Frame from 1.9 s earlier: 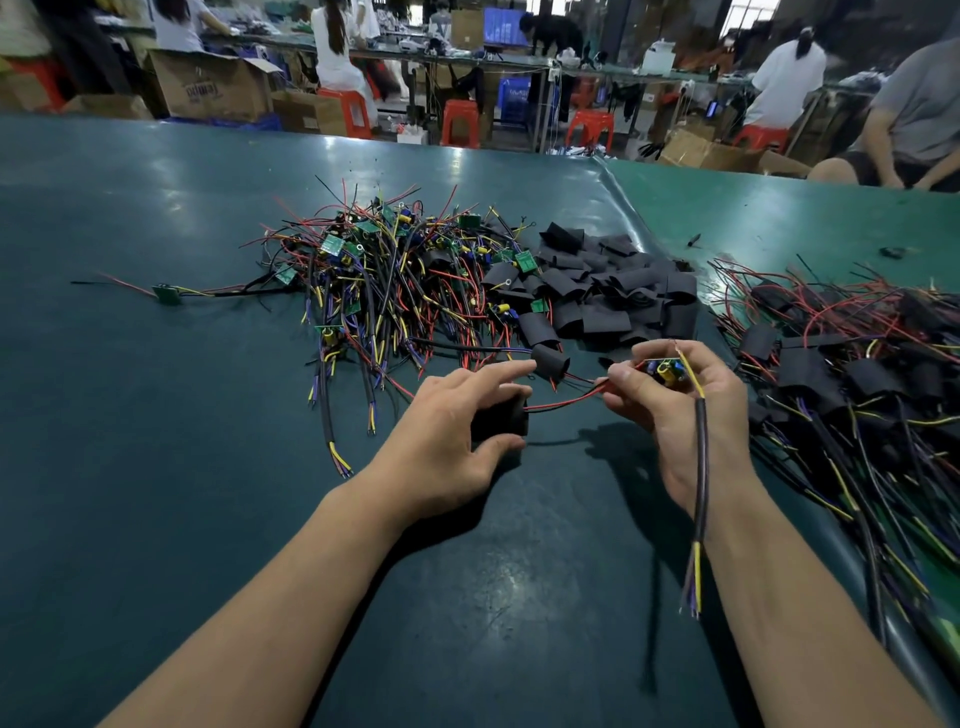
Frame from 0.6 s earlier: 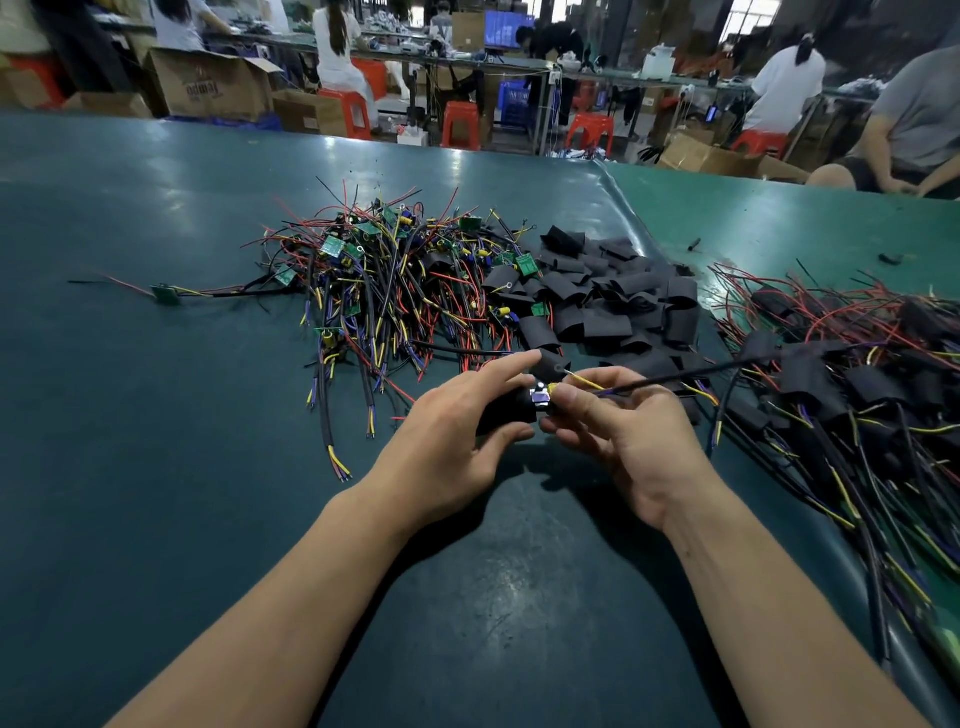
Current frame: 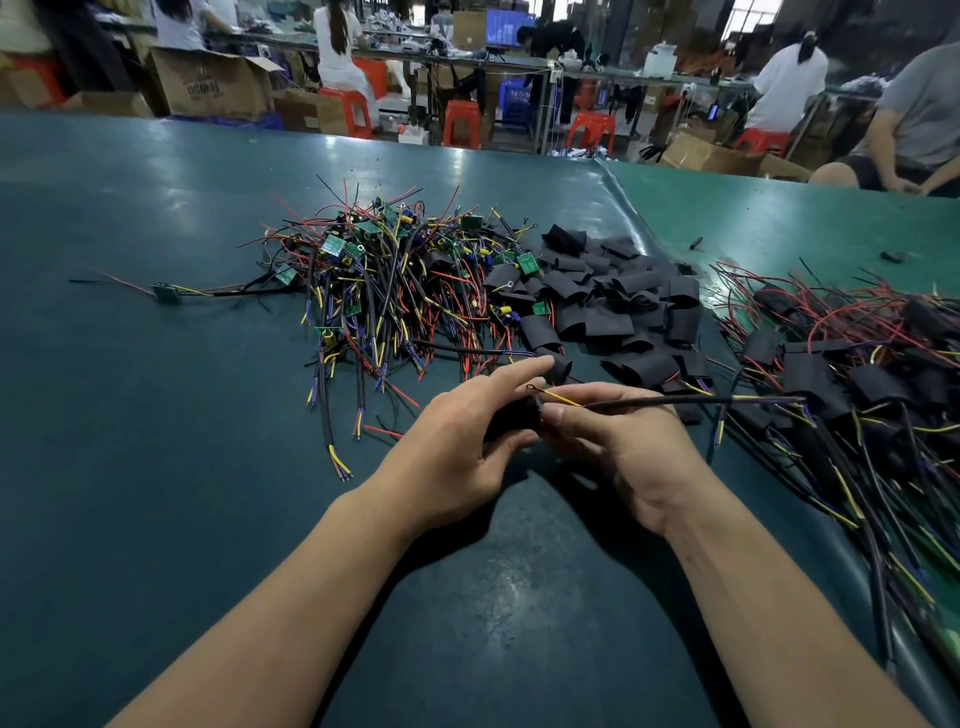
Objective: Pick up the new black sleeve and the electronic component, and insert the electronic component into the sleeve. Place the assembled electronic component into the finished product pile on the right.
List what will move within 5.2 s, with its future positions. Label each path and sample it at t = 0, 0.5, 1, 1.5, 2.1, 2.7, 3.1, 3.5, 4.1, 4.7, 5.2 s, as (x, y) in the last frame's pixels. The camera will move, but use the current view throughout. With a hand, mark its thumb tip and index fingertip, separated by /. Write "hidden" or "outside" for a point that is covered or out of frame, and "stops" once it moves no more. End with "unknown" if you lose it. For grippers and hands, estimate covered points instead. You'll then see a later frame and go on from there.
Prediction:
wired circuit board: (537, 402) (550, 384) hidden hidden hidden hidden hidden hidden hidden hidden hidden
black sleeve: (514, 414) (523, 389) hidden hidden hidden hidden hidden hidden hidden hidden hidden
wired circuit board: (329, 341) (329, 341) (330, 342) (332, 342) (340, 354) (473, 355) (522, 385) (516, 388) (489, 351) (638, 376) (641, 386)
left hand: (530, 432)/(547, 350) (516, 412)/(506, 361) (412, 368)/(381, 337) (370, 367)/(356, 369) (348, 366)/(319, 332) (488, 354)/(455, 358) (510, 384)/(511, 386) (491, 397)/(512, 385) (472, 360)/(472, 339) (505, 384)/(512, 408) (505, 384)/(507, 408)
right hand: (542, 415)/(538, 397) (557, 387)/(559, 378) (715, 358)/(711, 356) (625, 363)/(610, 354) (596, 377)/(582, 373) (533, 388)/(528, 369) (539, 392)/(523, 364) (557, 372)/(555, 382) (532, 386)/(533, 346) (592, 349)/(593, 414) (605, 380)/(628, 373)

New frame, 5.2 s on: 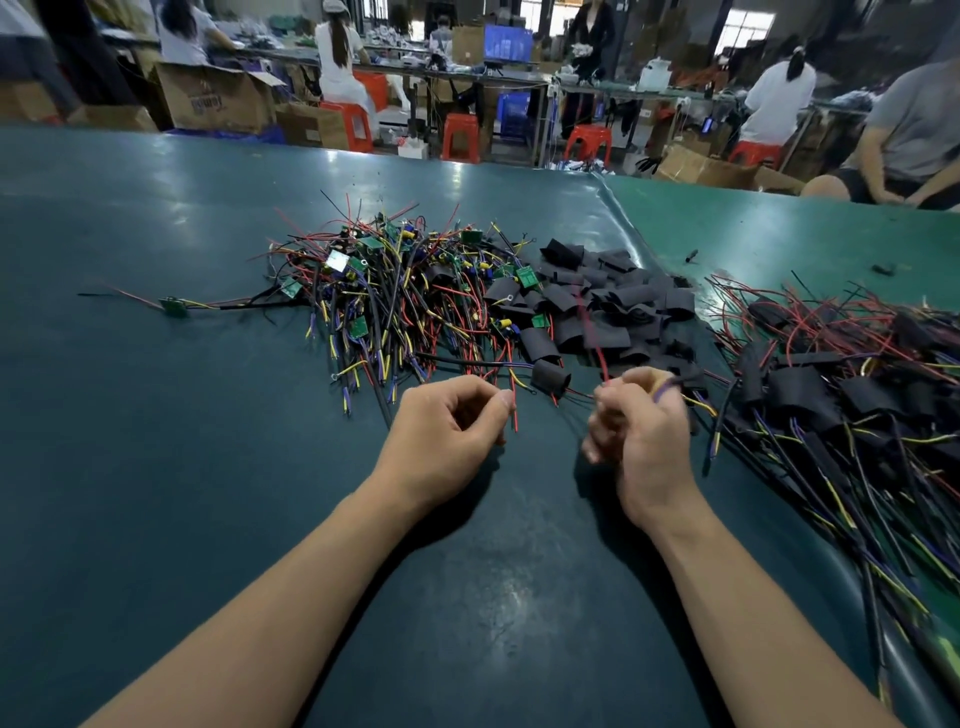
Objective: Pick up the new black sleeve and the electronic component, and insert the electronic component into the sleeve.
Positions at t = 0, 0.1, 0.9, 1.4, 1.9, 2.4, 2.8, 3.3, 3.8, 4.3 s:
wired circuit board: (638, 399) (648, 398) (602, 394) (631, 389) (609, 406) (608, 413) (599, 411) (602, 414) (606, 414) (597, 418)
black sleeve: (538, 344) (538, 344) (547, 335) (533, 313) (418, 453) (419, 402) (427, 388) (425, 390) (428, 389) (434, 390)
left hand: (506, 397)/(508, 420) (515, 409)/(513, 423) (533, 349)/(551, 340) (539, 316)/(543, 313) (447, 474)/(446, 429) (448, 406)/(433, 397) (446, 406)/(437, 364) (443, 412)/(438, 356) (455, 411)/(438, 359) (463, 413)/(443, 351)
right hand: (603, 393)/(625, 386) (623, 379)/(650, 373) (576, 396)/(600, 373) (601, 377)/(622, 361) (572, 401)/(576, 386) (568, 401)/(564, 389) (556, 396)/(552, 388) (550, 399)/(556, 406) (558, 390)/(561, 398) (549, 395)/(555, 402)

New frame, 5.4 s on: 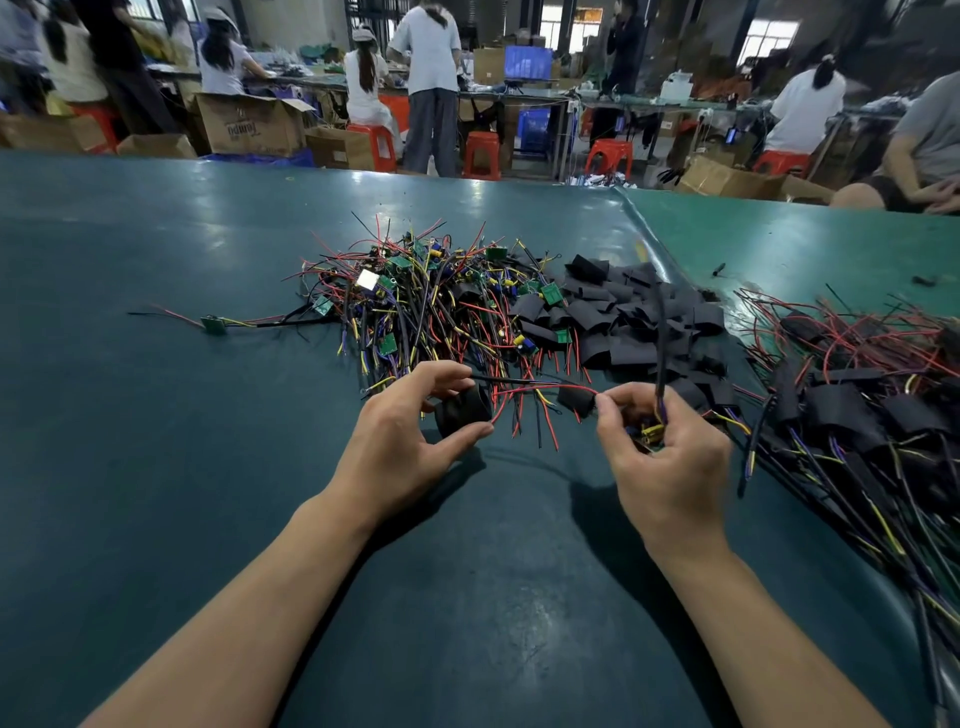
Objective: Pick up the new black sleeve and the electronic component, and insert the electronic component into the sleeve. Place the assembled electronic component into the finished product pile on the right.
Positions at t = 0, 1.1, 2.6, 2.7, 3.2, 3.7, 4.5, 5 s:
wired circuit board: (650, 431) (627, 439) (540, 435) (540, 434) (540, 438) (540, 435) (669, 360) hidden
black sleeve: (463, 410) (451, 401) (497, 436) (498, 439) (505, 444) (505, 439) (656, 346) hidden
left hand: (490, 427)/(469, 366) (479, 420)/(459, 362) (522, 454)/(515, 400) (523, 456)/(518, 404) (532, 463)/(532, 412) (533, 457)/(528, 403) (504, 408)/(485, 370) (388, 387)/(384, 380)
right hand: (609, 397)/(609, 405) (572, 417)/(579, 430) (551, 431)/(545, 408) (549, 431)/(548, 412) (533, 445)/(538, 426) (539, 442)/(544, 426) (660, 377)/(697, 373) (643, 386)/(631, 382)

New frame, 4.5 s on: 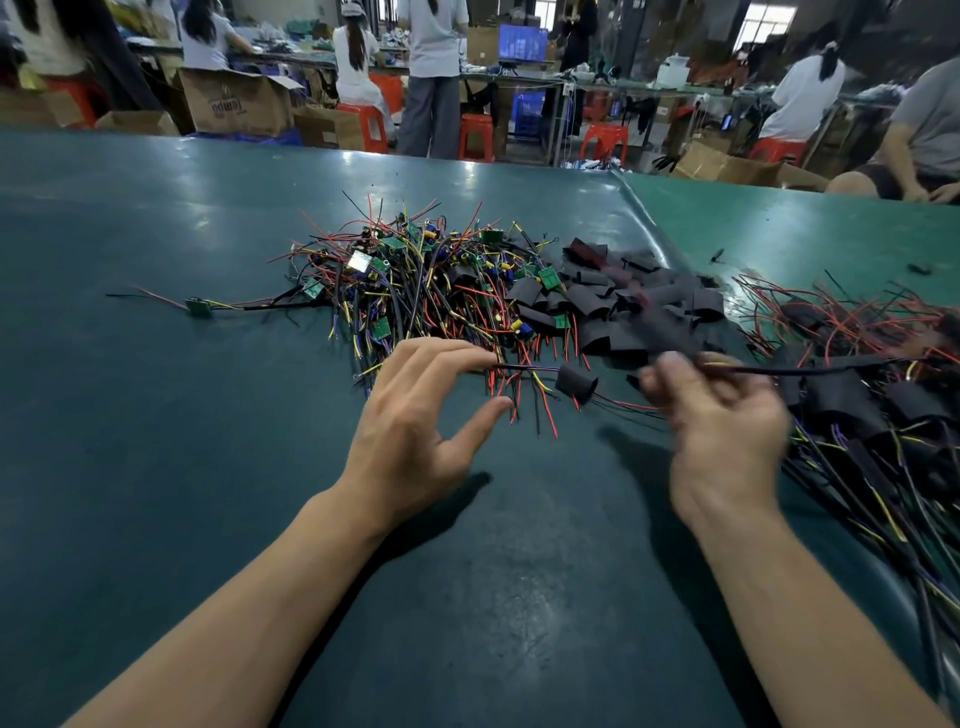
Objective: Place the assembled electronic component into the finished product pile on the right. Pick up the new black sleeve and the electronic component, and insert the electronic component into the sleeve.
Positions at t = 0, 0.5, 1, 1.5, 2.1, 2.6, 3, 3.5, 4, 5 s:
wired circuit board with ring terminal: hidden (375, 362) (451, 347) (528, 410) (718, 362) (769, 364) (790, 371) (723, 396) (691, 387) (693, 386)
black sleeve: (635, 338) (635, 338) (635, 338) (635, 338) (635, 338) (647, 343) (615, 306) (472, 386) (489, 403) (490, 398)
left hand: (503, 394)/(484, 354) (383, 372)/(378, 365) (426, 353)/(442, 338) (520, 409)/(529, 387) (534, 431)/(534, 427) (625, 359)/(622, 349) (606, 329)/(604, 289) (472, 412)/(480, 360) (484, 425)/(504, 379) (489, 421)/(498, 368)
right hand: (664, 362)/(702, 359) (646, 372)/(633, 367) (587, 401)/(589, 374) (529, 423)/(526, 402) (743, 351)/(742, 369) (757, 365)/(784, 352) (808, 365)/(815, 371) (673, 381)/(675, 378) (646, 383)/(649, 367) (642, 378)/(646, 364)

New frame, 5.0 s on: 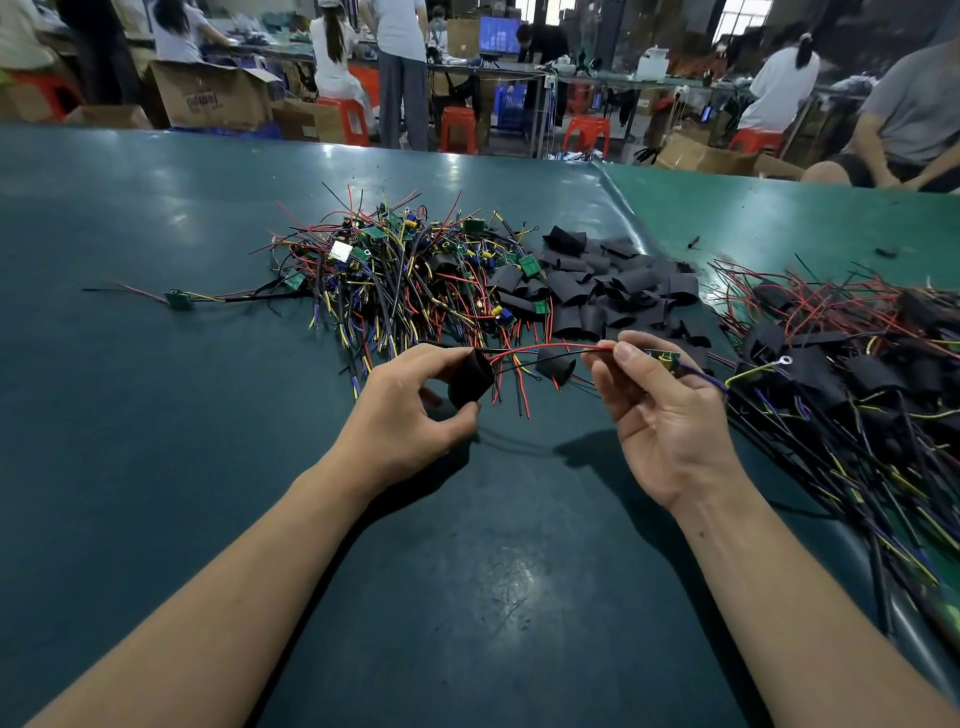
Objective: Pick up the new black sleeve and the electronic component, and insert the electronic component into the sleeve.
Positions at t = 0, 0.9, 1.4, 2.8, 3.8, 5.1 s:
wired circuit board with ring terminal: (662, 360) (650, 361) (654, 365) (554, 389) (543, 381) (538, 385)
black sleeve: (470, 378) (467, 376) (463, 376) (511, 395) (501, 384) (496, 384)
left hand: (470, 402)/(478, 350) (475, 397)/(467, 345) (473, 395)/(461, 343) (501, 416)/(516, 374) (496, 404)/(500, 370) (500, 402)/(496, 392)
right hand: (614, 354)/(618, 341) (606, 365)/(606, 349) (605, 374)/(609, 357) (561, 369)/(564, 368) (556, 401)/(553, 374) (545, 402)/(549, 387)

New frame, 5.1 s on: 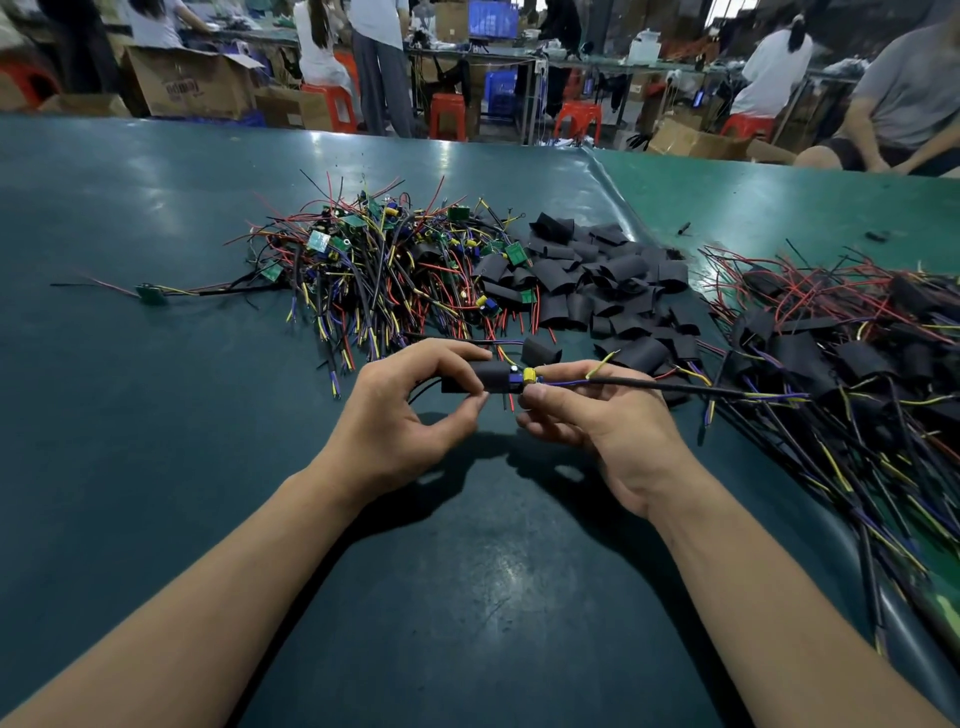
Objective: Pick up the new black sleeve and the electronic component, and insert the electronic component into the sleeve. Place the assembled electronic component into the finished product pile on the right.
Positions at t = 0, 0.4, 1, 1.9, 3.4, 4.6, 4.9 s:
black sleeve: (475, 377) (482, 383) (493, 397) hidden hidden hidden hidden
wired component with black sleeve: (542, 351) (542, 351) (542, 351) (542, 351) (577, 349) hidden hidden
wired circuit board: hidden hidden hidden hidden hidden (350, 290) (397, 268)
left hand: (481, 394)/(476, 385) (487, 404)/(478, 387) (499, 412)/(501, 401) (343, 349)/(333, 347) (498, 348)/(531, 339) (368, 316)/(369, 327) (420, 291)/(415, 295)
right hand: (528, 395)/(533, 379) (520, 397)/(525, 378) (517, 390)/(487, 397) (694, 333)/(679, 333) (586, 352)/(570, 326) (661, 339)/(649, 334) (593, 362)/(592, 343)

